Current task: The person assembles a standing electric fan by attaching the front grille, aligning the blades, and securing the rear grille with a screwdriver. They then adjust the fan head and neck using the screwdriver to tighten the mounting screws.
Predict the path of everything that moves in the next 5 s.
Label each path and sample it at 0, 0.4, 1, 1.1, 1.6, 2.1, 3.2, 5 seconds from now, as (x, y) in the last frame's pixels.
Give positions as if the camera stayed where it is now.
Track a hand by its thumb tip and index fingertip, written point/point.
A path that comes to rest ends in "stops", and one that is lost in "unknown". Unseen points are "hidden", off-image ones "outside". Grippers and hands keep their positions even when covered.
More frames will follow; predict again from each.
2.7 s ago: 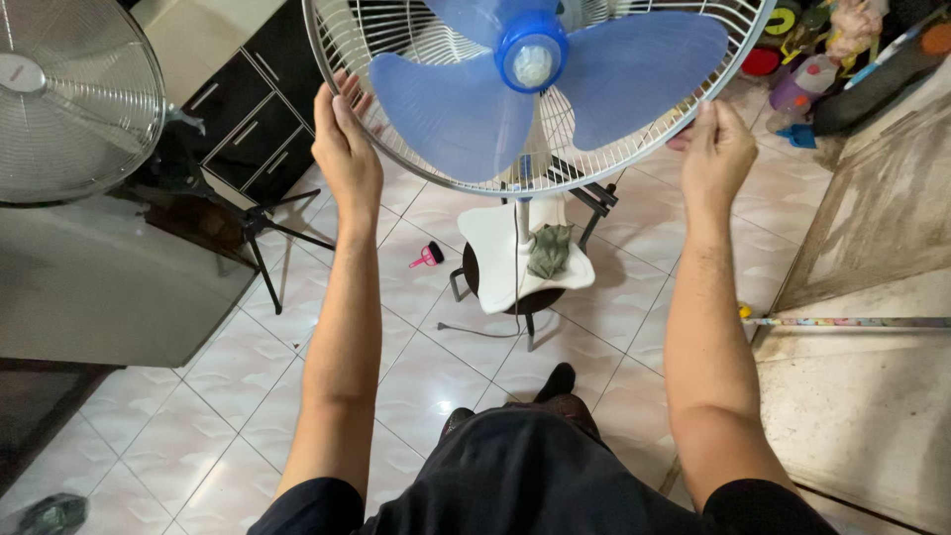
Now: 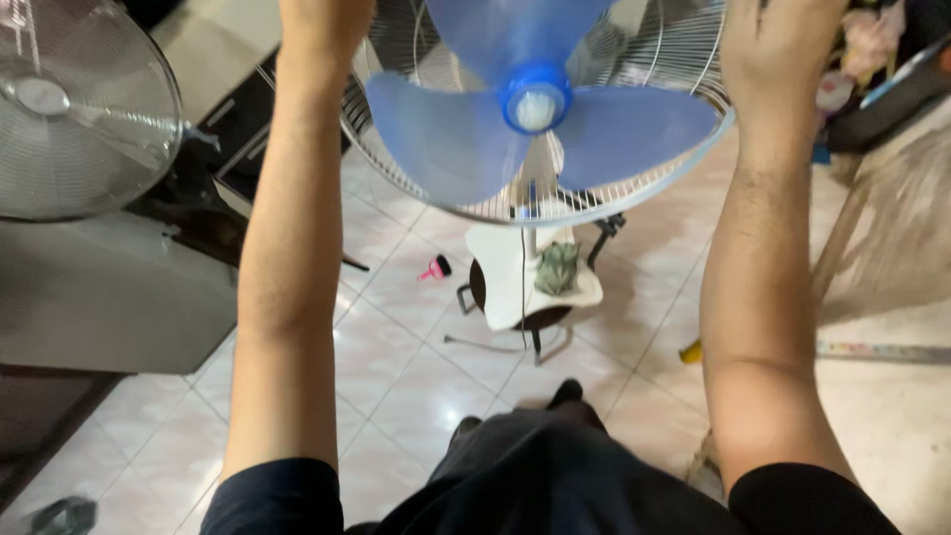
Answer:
standing fan with blue blades: hidden (518, 127) (524, 133) (524, 133) (522, 130) (523, 127) (528, 125) (537, 123)
pale blue plastic rim ring: hidden (515, 82) (551, 104) (546, 102) (536, 97) (536, 94) (542, 92) (559, 38)

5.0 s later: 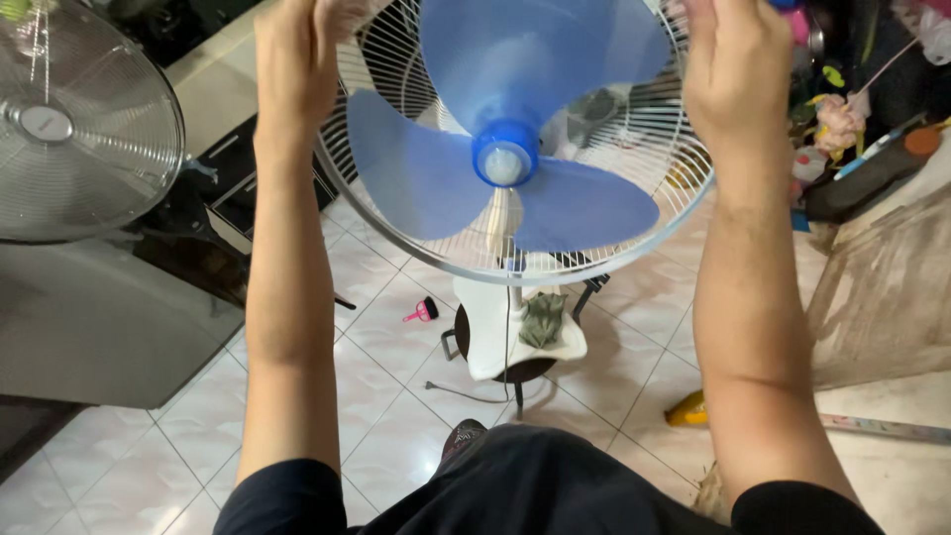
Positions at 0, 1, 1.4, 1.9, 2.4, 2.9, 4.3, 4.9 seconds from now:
standing fan with blue blades: (507, 175) (499, 173) (504, 178) (516, 156) (508, 161) (486, 191) (506, 168) (514, 165)
pale blue plastic rim ring: (520, 104) (514, 86) (518, 86) (521, 92) (517, 95) (496, 128) (516, 127) (536, 122)
left hand: (321, 13)/outside (341, 9)/outside (327, 40)/(355, 9) (341, 5)/outside (330, 18)/outside (296, 83)/(314, 46) (394, 205)/(397, 201) (413, 218)/(419, 218)
right hand: (718, 14)/outside (691, 22)/outside (721, 57)/(714, 12) unknown

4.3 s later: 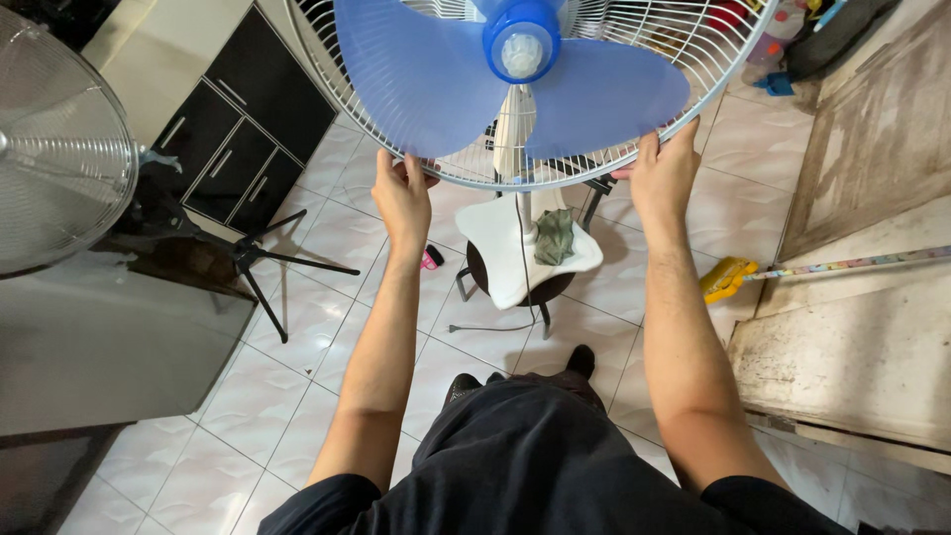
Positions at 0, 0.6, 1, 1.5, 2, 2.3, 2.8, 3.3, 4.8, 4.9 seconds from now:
pale blue plastic rim ring: (530, 33) (552, 23) (542, 23) (528, 29) (556, 11) (558, 7) (555, 18) (565, 32) outside (548, 12)
left hand: (412, 153)/(411, 149) (434, 162)/(438, 162) (474, 185)/(469, 174) (491, 183)/(484, 180) (325, 90)/(323, 66) (304, 30)/(297, 36) (368, 147)/(360, 118) (383, 156)/(384, 155) outside outside
right hand: (649, 129)/(669, 106) (631, 145)/(658, 117) (623, 154)/(641, 129) (618, 152)/(630, 145) (613, 159)/(618, 149) (613, 162)/(616, 151) (585, 178)/(586, 171) (465, 188)/(465, 184) outside outside

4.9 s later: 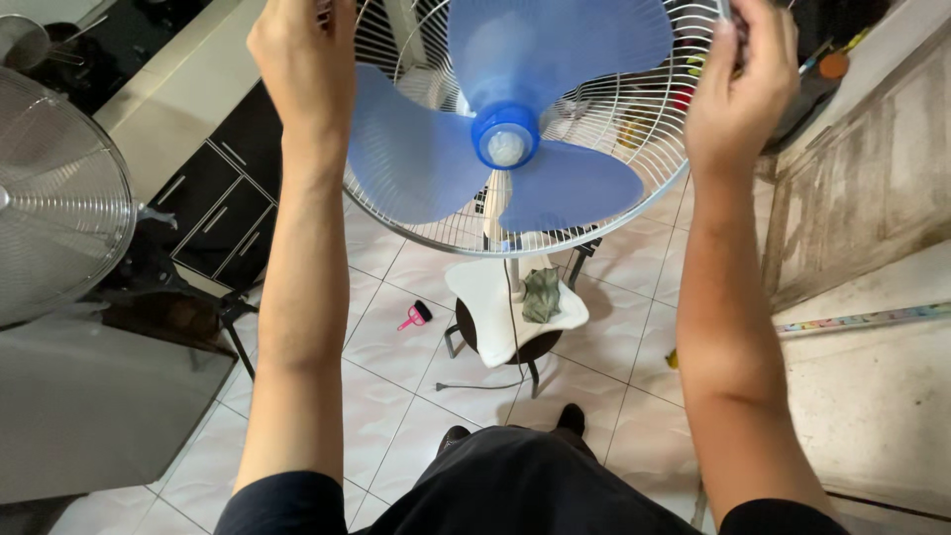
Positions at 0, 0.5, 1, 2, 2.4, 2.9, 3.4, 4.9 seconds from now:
standing fan with blue blades: (505, 162) (516, 166) (502, 158) (524, 155) (512, 157) (504, 148) (493, 156) (416, 138)
pale blue plastic rim ring: (528, 89) (517, 105) (498, 105) (537, 86) (506, 86) (500, 79) (492, 92) (457, 155)
left hand: outside (322, 132)/(321, 104) (420, 229)/(424, 222) (392, 208)/(390, 195) (342, 78)/(311, 43) outside (272, 71)/(285, 73) (364, 499)/(383, 502)
right hand: (726, 22)/outside (745, 44)/(751, 67) (690, 139)/(690, 117) (740, 79)/(737, 66) (716, 0)/outside unknown

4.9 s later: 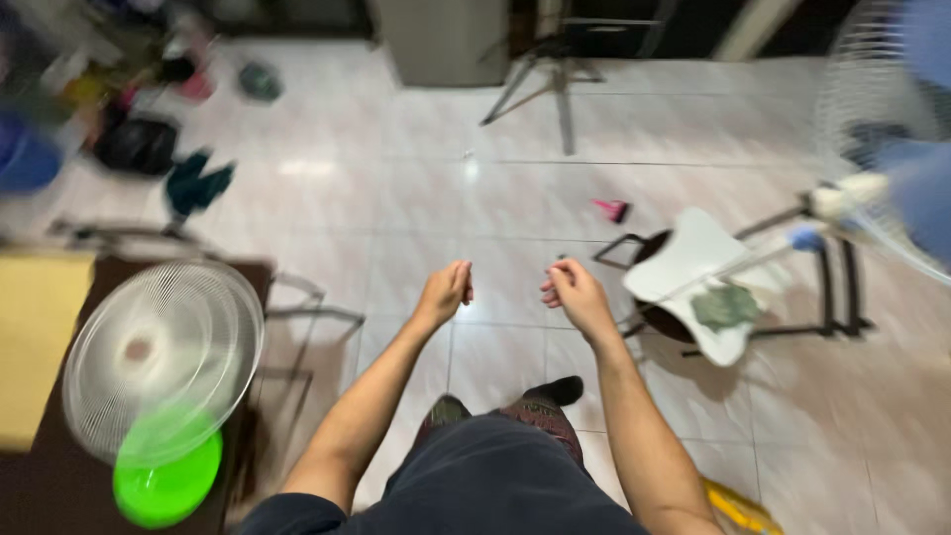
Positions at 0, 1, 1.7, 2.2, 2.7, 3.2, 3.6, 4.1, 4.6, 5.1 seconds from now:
white Cosmos front fan grille: (161, 357) (236, 278) (358, 187) (667, 153) outside outside outside outside outside outside
left hand: (464, 263)/(467, 279) (211, 367)/(191, 376) (225, 255)/(236, 238) (484, 141)/(491, 135) (712, 55)/(718, 18) outside outside outside outside outside
right hand: (554, 272)/(549, 272) (347, 240)/(341, 260) (515, 185)/(505, 209) (748, 233)/(787, 209) outside outside outside outside outside outside

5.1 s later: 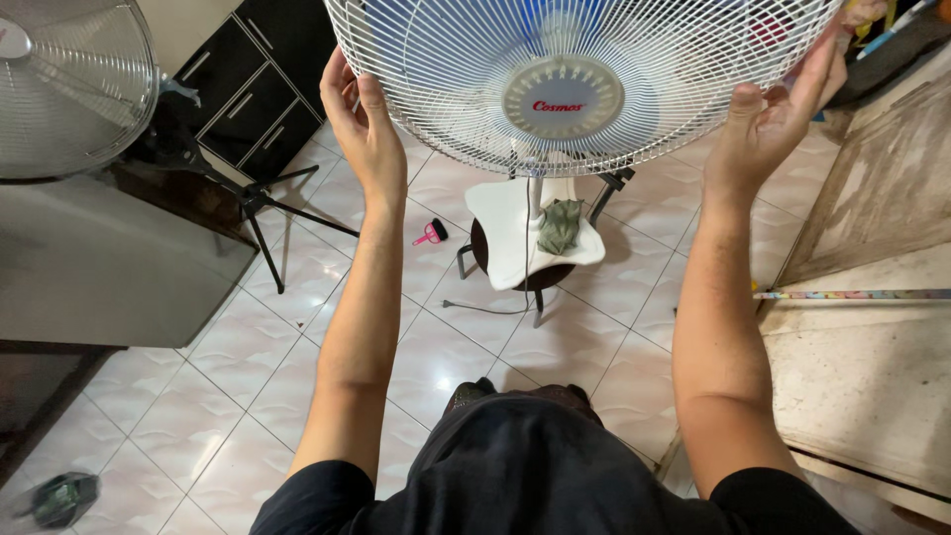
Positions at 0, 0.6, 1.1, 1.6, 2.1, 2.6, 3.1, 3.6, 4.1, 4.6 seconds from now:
white Cosmos front fan grille: (572, 62) (569, 57) (577, 46) (586, 33) (586, 43) (569, 54) (566, 38) (569, 39) (566, 37) (574, 29)
left hand: (369, 80)/(345, 49) (365, 76)/(343, 42) (340, 86)/(338, 46) (350, 86)/(379, 56) (343, 86)/(348, 38) (334, 106)/(327, 60) (328, 91)/(333, 38) (331, 84)/(326, 31) (335, 85)/(328, 37) (328, 79)/(343, 28)
right hand: (742, 99)/(831, 28) (741, 93)/(829, 21) (758, 100)/(843, 25) (778, 78)/(834, 13) (786, 97)/(864, 22) (770, 93)/(848, 29) (770, 69)/(840, 10) (778, 64)/(846, 11) (780, 55)/(841, 5) (789, 57)/(842, 11)

